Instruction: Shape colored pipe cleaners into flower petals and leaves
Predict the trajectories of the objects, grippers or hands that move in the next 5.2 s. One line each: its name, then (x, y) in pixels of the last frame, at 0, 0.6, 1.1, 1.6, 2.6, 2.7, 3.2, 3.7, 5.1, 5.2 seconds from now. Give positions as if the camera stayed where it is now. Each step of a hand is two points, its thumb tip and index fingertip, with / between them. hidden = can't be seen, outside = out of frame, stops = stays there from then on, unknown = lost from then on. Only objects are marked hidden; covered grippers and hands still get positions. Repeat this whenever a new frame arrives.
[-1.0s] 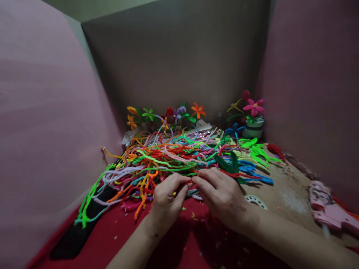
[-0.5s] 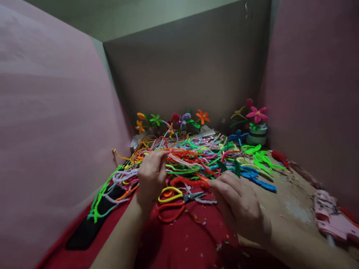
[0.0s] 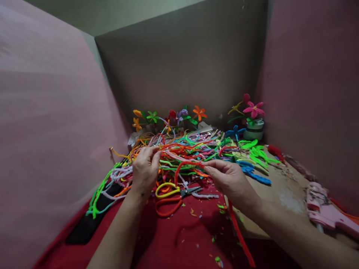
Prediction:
red pipe cleaner: (202, 164) (205, 167) (206, 170) (204, 173) (204, 176) (204, 176) (203, 178) (202, 177) (198, 184) (200, 183)
scissors with red and yellow handles: (178, 195) (180, 196) (153, 185) (184, 196) (182, 198) (182, 198) (182, 199) (174, 192) (173, 181) (166, 181)
left hand: (160, 153)/(161, 151) (173, 196)/(174, 196) (152, 193)/(155, 182) (167, 204)/(177, 187) (166, 206)/(177, 190) (166, 206)/(176, 190) (165, 207)/(176, 194) (167, 200)/(174, 188) (181, 187)/(178, 175) (170, 191)/(171, 174)
right hand: (204, 166)/(201, 170) (206, 168)/(210, 171) (209, 171)/(207, 172) (209, 176)/(206, 177) (206, 176)/(206, 183) (206, 177)/(206, 184) (207, 181)/(206, 187) (205, 179)/(202, 183) (202, 183)/(202, 189) (204, 182)/(201, 188)

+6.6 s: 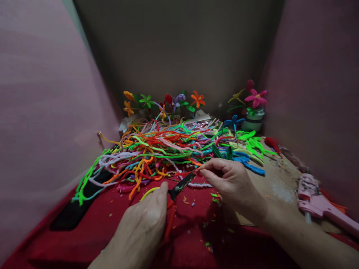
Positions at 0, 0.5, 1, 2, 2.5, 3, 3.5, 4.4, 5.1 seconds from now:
red pipe cleaner: (197, 170) (196, 170) (196, 170) (191, 175) (189, 174) (197, 166) (197, 167) (196, 167) (199, 164)
scissors with red and yellow handles: (171, 197) (172, 198) (173, 204) (148, 179) (156, 183) (153, 178) (174, 199) (174, 198) (163, 179)
left hand: (153, 206)/(167, 186) (154, 208)/(169, 189) (166, 214)/(175, 205) (171, 180)/(164, 160) (172, 176)/(164, 161) (156, 186)/(159, 161) (158, 209)/(170, 184) (164, 207)/(175, 192) (155, 191)/(162, 171)
right hand: (203, 170)/(199, 175) (203, 170)/(200, 176) (202, 171)/(197, 175) (201, 177)/(195, 179) (198, 176)/(191, 180) (204, 168)/(198, 171) (206, 171)/(198, 171) (205, 170)/(198, 172) (206, 166)/(199, 166)

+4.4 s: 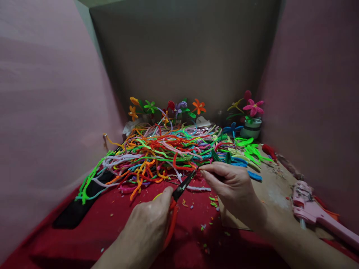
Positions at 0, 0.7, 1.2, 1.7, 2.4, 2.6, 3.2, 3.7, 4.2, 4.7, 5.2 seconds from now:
red pipe cleaner: (195, 169) (198, 167) (208, 155) (187, 170) (185, 171) (183, 172) (195, 166) (195, 167) (193, 170) stops
scissors with red and yellow handles: (174, 198) (164, 180) (155, 192) (142, 188) stops
left hand: (164, 207)/(175, 194) (156, 192)/(163, 173) (155, 190)/(159, 180) (171, 142)/(176, 144) (161, 137)/(165, 138) (161, 138)/(165, 140) (193, 160)/(194, 165) (194, 162)/(195, 162) (193, 158)/(187, 166) (190, 156)/(184, 166) (190, 156)/(185, 165)
right hand: (204, 172)/(198, 174) (204, 169)/(198, 169) (209, 155)/(209, 159) (192, 175)/(189, 182) (192, 176)/(193, 180) (191, 179)/(190, 182) (197, 173)/(191, 174) (198, 171)/(192, 175) (196, 175)/(193, 178) (192, 177)/(195, 179) (192, 178)/(197, 179)

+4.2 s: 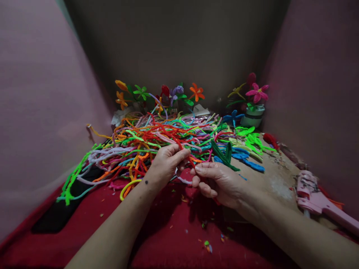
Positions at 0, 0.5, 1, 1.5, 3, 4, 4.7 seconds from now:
scissors with red and yellow handles: (132, 188) (132, 188) (132, 188) (132, 188) (151, 190) (167, 186) (169, 185)
left hand: (191, 150)/(185, 160) (189, 148)/(182, 160) (188, 148)/(182, 159) (187, 147)/(178, 160) (144, 195)/(152, 182) (153, 190)/(164, 175) (155, 191)/(166, 177)
right hand: (196, 169)/(192, 173) (191, 172)/(195, 174) (192, 173)/(197, 174) (194, 169)/(198, 170) (201, 166)/(201, 165) (197, 173)/(197, 173) (199, 173)/(201, 175)

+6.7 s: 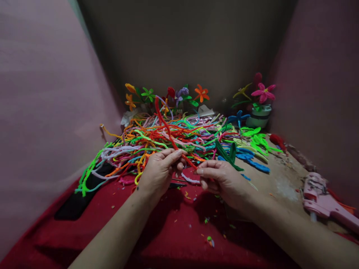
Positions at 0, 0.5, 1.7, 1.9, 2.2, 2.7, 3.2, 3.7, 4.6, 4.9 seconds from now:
red pipe cleaner: (191, 164) (189, 166) (193, 168) (193, 168) (192, 168) (194, 171) (193, 173) (194, 171) (178, 165) (183, 145)
left hand: (184, 151)/(186, 156) (182, 154)/(181, 151) (193, 161)/(192, 160) (193, 162)/(192, 161) (193, 162)/(192, 158) (195, 163)/(193, 156) (195, 168)/(193, 159) (194, 165)/(192, 159) (148, 139)/(148, 141) (137, 130)/(137, 128)
right hand: (197, 172)/(199, 175) (196, 177)/(198, 179) (196, 172)/(196, 174) (196, 170)/(198, 176) (195, 172)/(197, 175) (197, 174)/(198, 179) (196, 175)/(197, 181) (196, 175)/(197, 179) (196, 173)/(196, 182) (215, 147)/(212, 150)

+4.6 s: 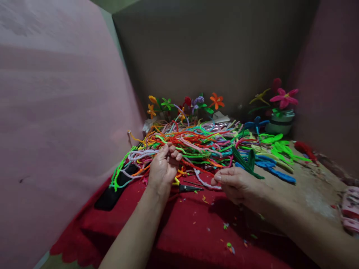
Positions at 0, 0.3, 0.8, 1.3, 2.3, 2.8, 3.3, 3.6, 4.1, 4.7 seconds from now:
red pipe cleaner: (197, 167) (202, 149) (213, 151) (224, 155) (226, 154) (222, 155) (225, 140) (213, 145) (211, 145) (214, 144)
left hand: (171, 143)/(171, 145) (162, 135)/(163, 134) (174, 131)/(179, 131) (194, 134)/(199, 134) (218, 126)/(216, 135) (212, 123)/(214, 133) (221, 142)/(217, 138) (228, 153)/(227, 156) (225, 150)/(223, 155) (224, 150)/(219, 153)
right hand: (215, 176)/(215, 185) (234, 152)/(231, 155) (233, 152)/(223, 146) (236, 150)/(229, 147) (224, 164)/(221, 164) (220, 168)/(225, 176) (228, 156)/(226, 162) (227, 158)/(227, 166) (223, 162)/(222, 162) (223, 163)/(221, 168)

